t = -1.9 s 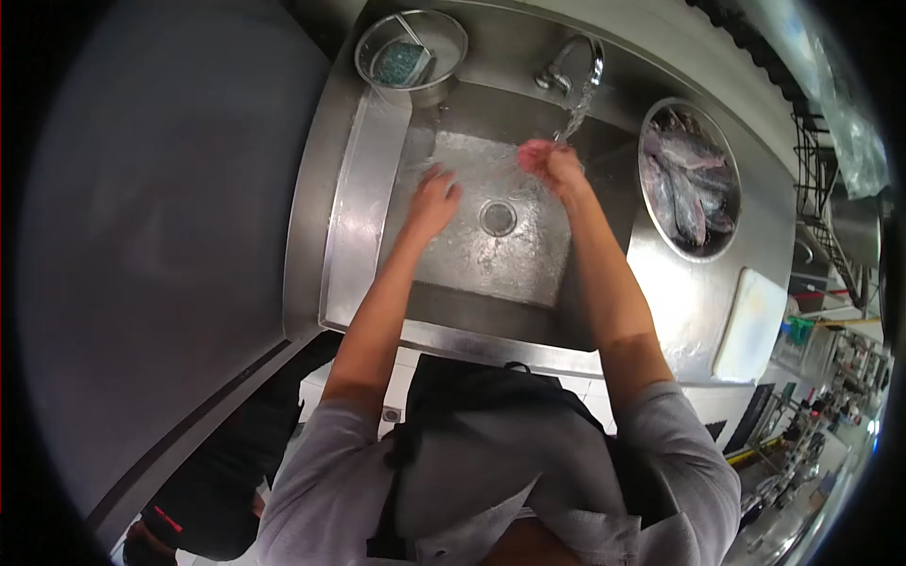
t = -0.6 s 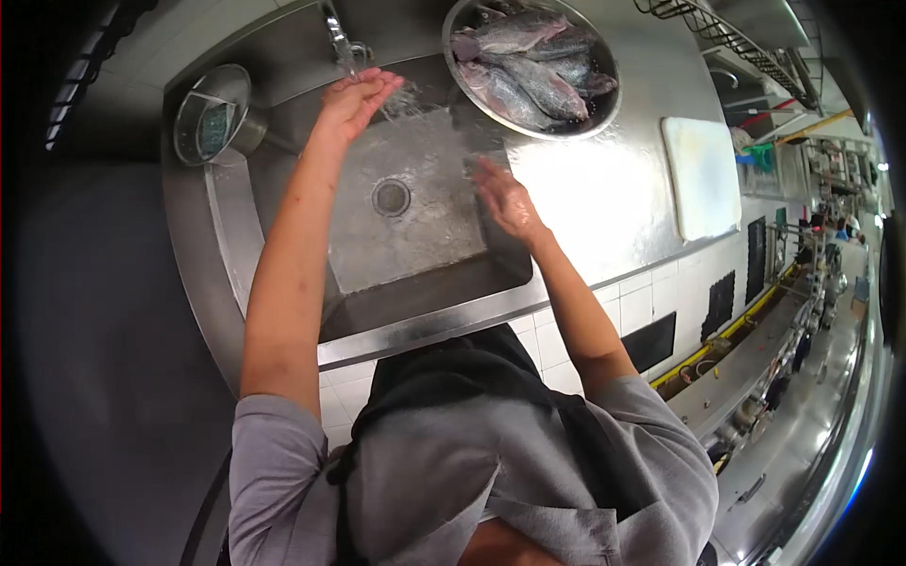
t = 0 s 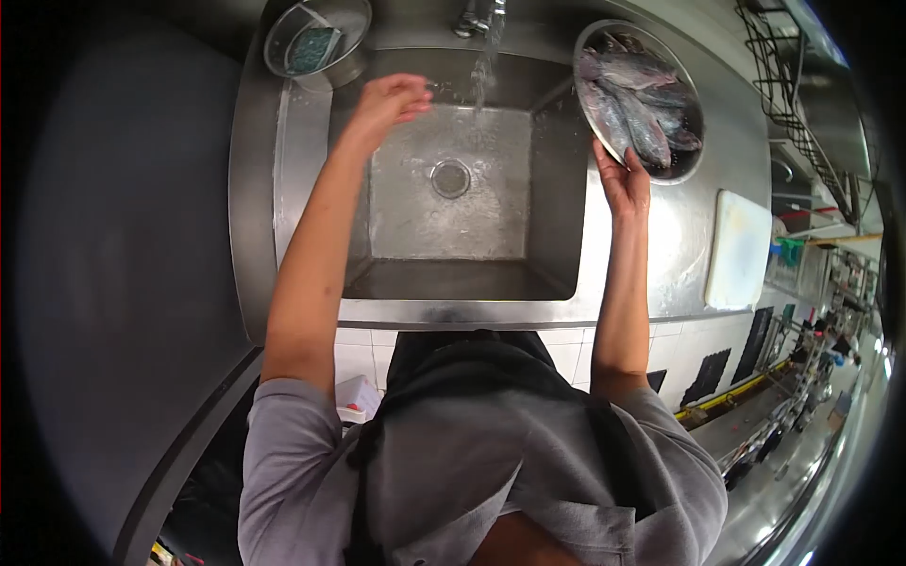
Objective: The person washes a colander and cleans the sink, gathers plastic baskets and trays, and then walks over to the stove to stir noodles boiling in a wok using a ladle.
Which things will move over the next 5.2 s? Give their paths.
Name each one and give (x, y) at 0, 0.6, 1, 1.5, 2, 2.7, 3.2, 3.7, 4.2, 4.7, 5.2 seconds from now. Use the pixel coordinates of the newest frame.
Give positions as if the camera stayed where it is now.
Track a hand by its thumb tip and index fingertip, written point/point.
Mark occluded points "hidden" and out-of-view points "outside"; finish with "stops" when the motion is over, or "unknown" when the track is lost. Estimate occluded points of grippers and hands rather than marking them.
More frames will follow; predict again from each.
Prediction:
left hand: (422, 91)/(424, 84) (321, 175)/(310, 152) (323, 131)/(297, 110) (355, 228)/(346, 205) (418, 128)/(417, 114) (323, 192)/(305, 161) (323, 191)/(306, 162) unknown
right hand: (632, 147)/(611, 134) (479, 89)/(472, 85) (468, 105)/(464, 98) (359, 170)/(346, 170) (467, 104)/(458, 99) (496, 226)/(499, 227) (362, 290)/(361, 287) (471, 117)/(462, 114) (512, 222)/(512, 219) (467, 139)/(461, 135) (475, 109)/(466, 110)

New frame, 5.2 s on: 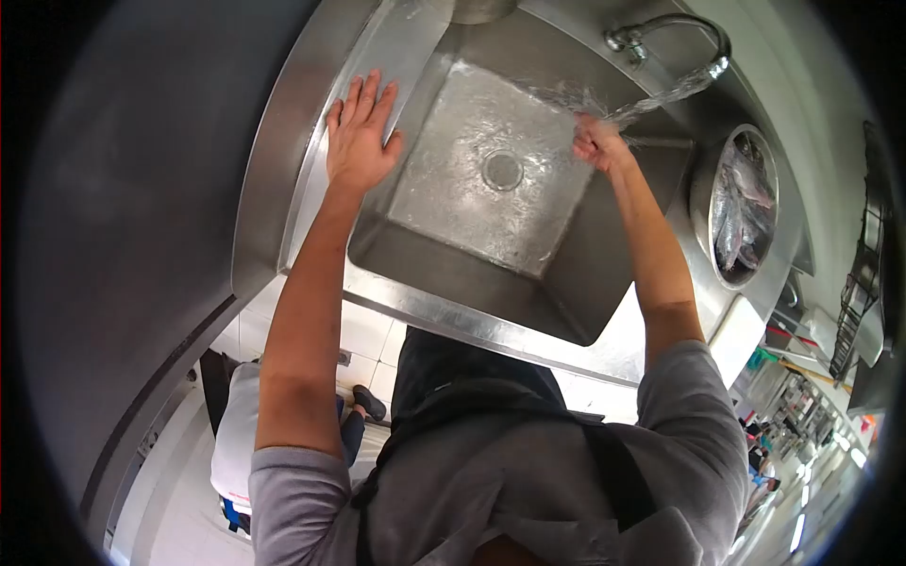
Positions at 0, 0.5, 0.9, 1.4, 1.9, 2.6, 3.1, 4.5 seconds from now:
clump of fish scraps: hidden hidden hidden hidden hidden (536, 234) (643, 353) hidden
left hand: (389, 131)/(392, 85) (390, 129)/(392, 83) (391, 130)/(393, 85) (391, 131)/(396, 84) (392, 130)/(395, 86) (396, 132)/(400, 86) (484, 262)/(487, 230) (539, 323)/(534, 306)
right hand: (587, 123)/(578, 120) (668, 65)/(654, 61) (541, 176)/(539, 171) (492, 180)/(496, 174) (496, 167)/(496, 172) (543, 240)/(542, 235) (643, 365)/(647, 348) (740, 388)/(745, 385)

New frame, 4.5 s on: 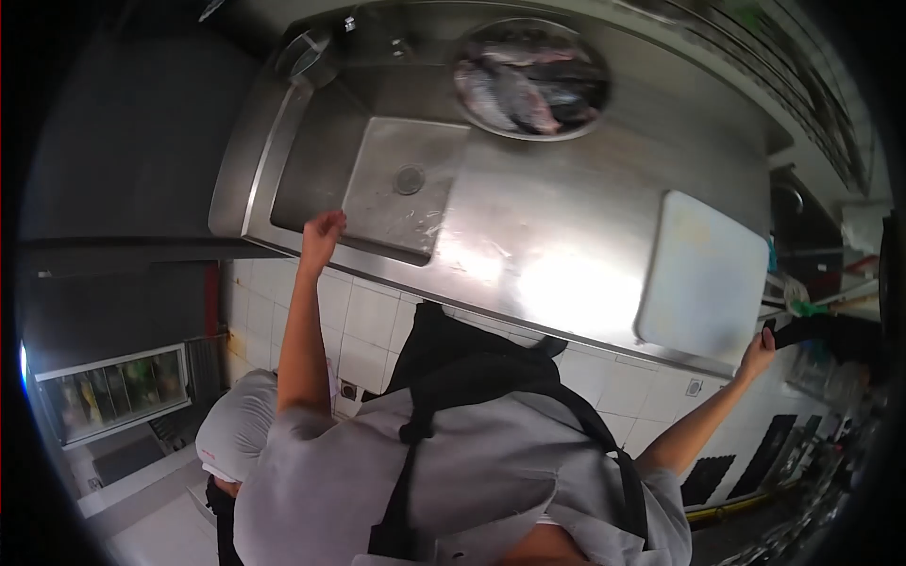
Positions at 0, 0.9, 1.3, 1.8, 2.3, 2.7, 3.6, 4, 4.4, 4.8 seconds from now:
left hand: (340, 221)/(341, 213) (290, 162)/(280, 136) (290, 161)/(281, 134) (290, 161)/(281, 134) (288, 161)/(279, 134) (287, 162)/(278, 137) (485, 220)/(488, 216) (569, 503)/(618, 483) (157, 248)/(140, 239) (257, 179)/(268, 156)
right hand: (759, 334)/(767, 329) (439, 179)/(448, 173) (408, 188)/(410, 186) (413, 183)/(416, 184) (401, 165)/(401, 166) (394, 182)/(395, 182) (797, 367)/(798, 368) (755, 346)/(768, 343) (504, 179)/(511, 162) (384, 50)/(400, 37)

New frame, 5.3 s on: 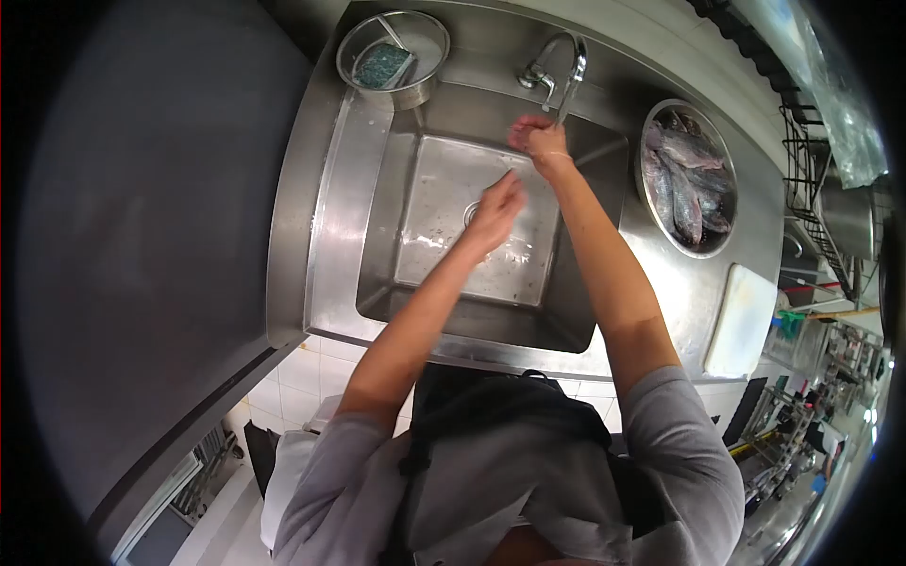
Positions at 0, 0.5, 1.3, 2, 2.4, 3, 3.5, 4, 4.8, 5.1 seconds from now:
left hand: (524, 192)/(514, 171) (386, 134)/(379, 124) (411, 177)/(408, 154) (373, 207)/(369, 170) (372, 203)/(367, 166) (372, 203)/(370, 164) (371, 203)/(369, 161) (371, 203)/(368, 164) (514, 177)/(520, 165) (546, 157)/(546, 156)
right hand: (523, 130)/(520, 120) (523, 143)/(518, 134) (521, 150)/(514, 143) (472, 230)/(473, 233) (428, 237)/(427, 232) (487, 211)/(489, 200) (458, 204)/(463, 191) (484, 238)/(485, 235) (556, 100)/(548, 99) (614, 100)/(606, 97)

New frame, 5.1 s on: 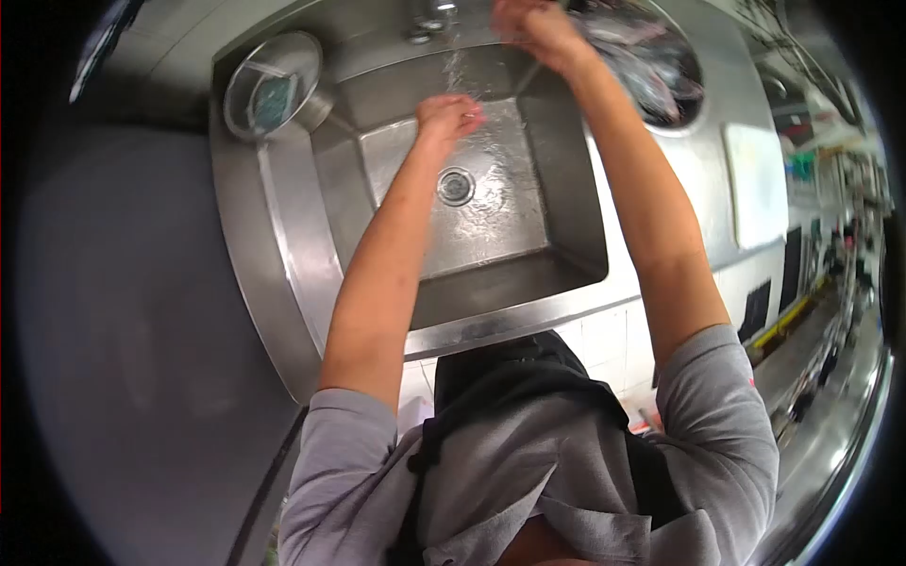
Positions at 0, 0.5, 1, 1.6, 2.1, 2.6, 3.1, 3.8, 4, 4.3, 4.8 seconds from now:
rectangular steel tray: hidden hidden (580, 466) (580, 466) (580, 466) (578, 464) (590, 475) (601, 448) (607, 429) (606, 409) (612, 404)
small cream plastic basket: hidden hidden (581, 474) (581, 474) (581, 474) (580, 472) (594, 479) (601, 467) (603, 452) (605, 431) (612, 425)
deep white perforated basket: hidden hidden (577, 448) (577, 448) (577, 448) (573, 449) (585, 466) (584, 440) (590, 416) (590, 396) (595, 390)
wide white perforated basket: hidden hidden hidden hidden hidden hidden (613, 483) (613, 483) (613, 483) (595, 471) (597, 472)
left hand: (470, 102)/(470, 100) (442, 177)/(441, 174) (632, 289)/(639, 277) (631, 342)/(630, 335) (595, 405)/(593, 400) (594, 414)/(592, 409) (591, 433)/(589, 429) (584, 419)/(585, 413) (596, 400)/(597, 398) (596, 382)/(597, 378) (597, 378)/(598, 373)
right hand: (504, 10)/(495, 10) (606, 288)/(604, 267) (626, 399)/(630, 391) (570, 471)/(570, 469) (546, 458)/(544, 457) (543, 457)/(541, 457) (552, 474)/(550, 470) (559, 449)/(557, 446) (546, 458)/(545, 456) stops

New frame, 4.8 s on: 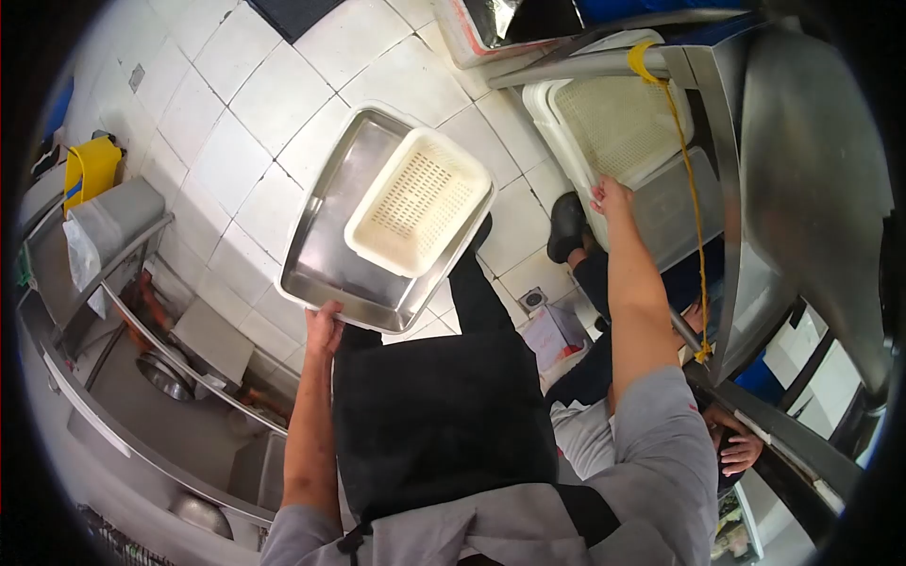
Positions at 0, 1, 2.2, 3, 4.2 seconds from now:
rectangular steel tray: (368, 229) (275, 267) outside outside outside
small cream plastic basket: (419, 202) (328, 243) outside outside (196, 535)
deep white perforated basket: (378, 236) (296, 264) outside outside (249, 561)
wide white perforated basket: (620, 127) (639, 151) (219, 556) hidden (302, 548)
left hand: (338, 303)/(333, 290) (277, 348)/(268, 328) outside outside outside/(282, 562)
right hand: (601, 173)/(604, 184) (649, 213)/(649, 210) (199, 562)/(192, 550) (238, 535)/(238, 528) (179, 551)/(173, 542)

